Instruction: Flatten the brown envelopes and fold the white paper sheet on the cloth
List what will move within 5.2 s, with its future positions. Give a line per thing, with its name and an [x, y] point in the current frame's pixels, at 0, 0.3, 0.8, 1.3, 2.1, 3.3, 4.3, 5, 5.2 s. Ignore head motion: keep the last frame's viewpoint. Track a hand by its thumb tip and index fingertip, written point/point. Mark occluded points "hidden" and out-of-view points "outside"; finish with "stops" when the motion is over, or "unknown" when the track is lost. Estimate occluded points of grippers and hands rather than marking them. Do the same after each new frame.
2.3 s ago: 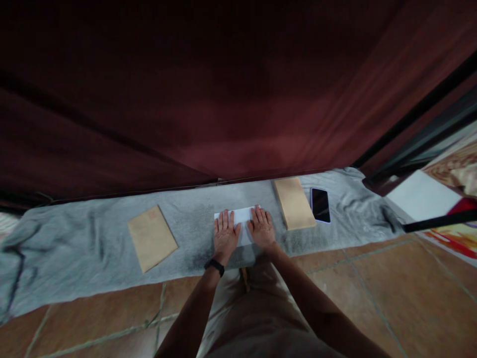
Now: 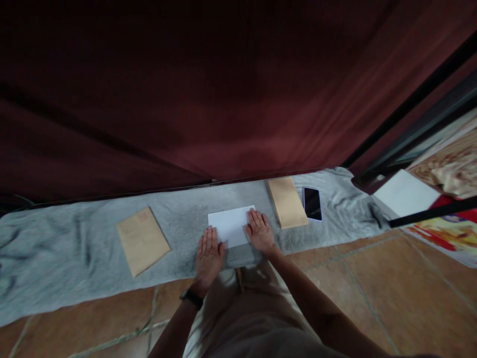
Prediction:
white paper sheet: [233, 228] [233, 228] [234, 228] [234, 201] [237, 229] [235, 222] stops
left hand: [222, 244]/[215, 230] [214, 246]/[207, 233] [211, 248]/[206, 234] [205, 245]/[201, 231] [233, 244]/[236, 236] [223, 232]/[216, 220] [225, 230]/[223, 219] [234, 228]/[226, 216] [235, 228]/[228, 216]
right hand: [247, 227]/[248, 213] [257, 228]/[258, 215] [258, 228]/[259, 223] [259, 208]/[255, 206] [256, 249]/[246, 243] [254, 224]/[253, 215] [238, 230]/[237, 217] [244, 223]/[246, 211] [243, 222]/[245, 211]

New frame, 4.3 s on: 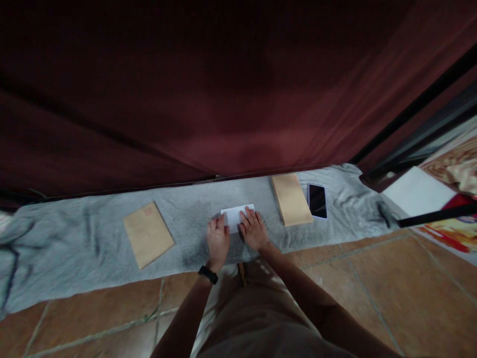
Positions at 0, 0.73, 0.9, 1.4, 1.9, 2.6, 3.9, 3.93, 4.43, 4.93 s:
white paper sheet: [238, 219] [239, 219] [239, 218] [241, 218] [239, 219] [238, 218] [239, 218] [239, 218] [243, 210] [246, 224]
left hand: [228, 226]/[226, 215] [237, 224]/[230, 212] [239, 224]/[231, 212] [236, 222]/[229, 211] [246, 223]/[245, 211] [240, 221]/[241, 208] unknown
right hand: [241, 226]/[241, 213] [248, 220]/[250, 207] [247, 218]/[248, 207] [248, 223]/[249, 210] [251, 222]/[250, 210] [244, 220]/[242, 209] [255, 219]/[254, 208] [255, 219]/[254, 208] [257, 217]/[251, 215] [256, 225]/[255, 221]

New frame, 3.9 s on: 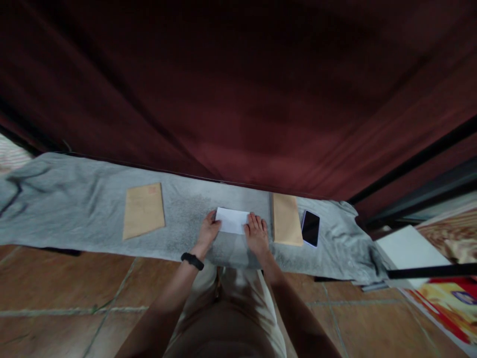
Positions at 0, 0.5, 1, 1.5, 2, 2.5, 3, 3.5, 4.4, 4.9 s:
white paper sheet: [233, 221] [239, 211] [238, 227] stops
right hand: [247, 227]/[249, 216] [250, 222]/[245, 219] [247, 229]/[247, 226] [246, 232]/[250, 235] [253, 235]/[254, 231] [243, 222]/[238, 214] [238, 228]/[243, 216] [248, 230]/[251, 219] [233, 234]/[233, 223] [243, 236]/[246, 223]

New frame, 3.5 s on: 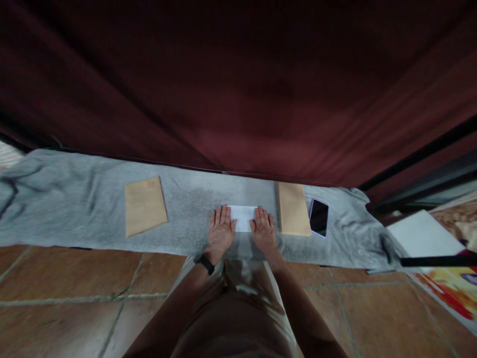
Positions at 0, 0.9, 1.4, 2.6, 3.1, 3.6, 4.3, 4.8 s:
left hand: [235, 222]/[230, 209] [234, 232]/[236, 218] [234, 230]/[232, 215] [243, 224]/[245, 212] [232, 221]/[234, 212] [227, 229]/[223, 215] [246, 231]/[245, 216] [243, 230]/[244, 216]
right hand: [253, 222]/[256, 210] [238, 227]/[237, 215] [248, 228]/[251, 215] [255, 216]/[248, 214] [256, 225]/[252, 217] [259, 225]/[259, 215] [245, 233]/[243, 218] [246, 232]/[246, 218]

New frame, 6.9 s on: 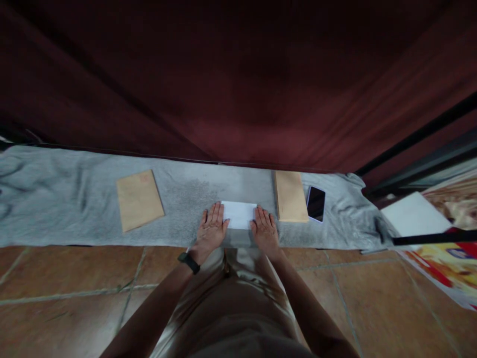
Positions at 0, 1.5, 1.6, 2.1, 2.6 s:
white paper sheet: [238, 215] [240, 215] [240, 215] [243, 215] [254, 206]
left hand: [226, 221]/[223, 205] [228, 218]/[221, 206] [228, 216]/[220, 204] [232, 214]/[225, 203] [241, 219]/[236, 209]
right hand: [253, 223]/[255, 209] [254, 223]/[256, 209] [254, 223]/[256, 209] [245, 230]/[244, 213] [255, 213]/[250, 211]

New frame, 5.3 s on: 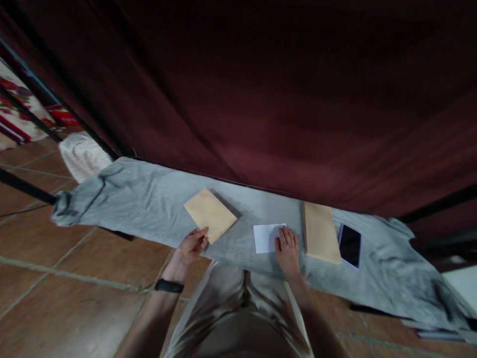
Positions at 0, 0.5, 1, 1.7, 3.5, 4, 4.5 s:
brown envelope: [210, 216] [230, 226] [236, 236] [245, 250] [266, 292] [258, 287] [242, 250]
left hand: [210, 227]/[203, 230] [240, 244]/[229, 247] [254, 268]/[250, 265] [247, 261]/[250, 234] [244, 286]/[267, 276] [252, 303]/[279, 294] [237, 258]/[255, 244]
right hand: [276, 239]/[277, 229] [253, 241]/[251, 239] unknown

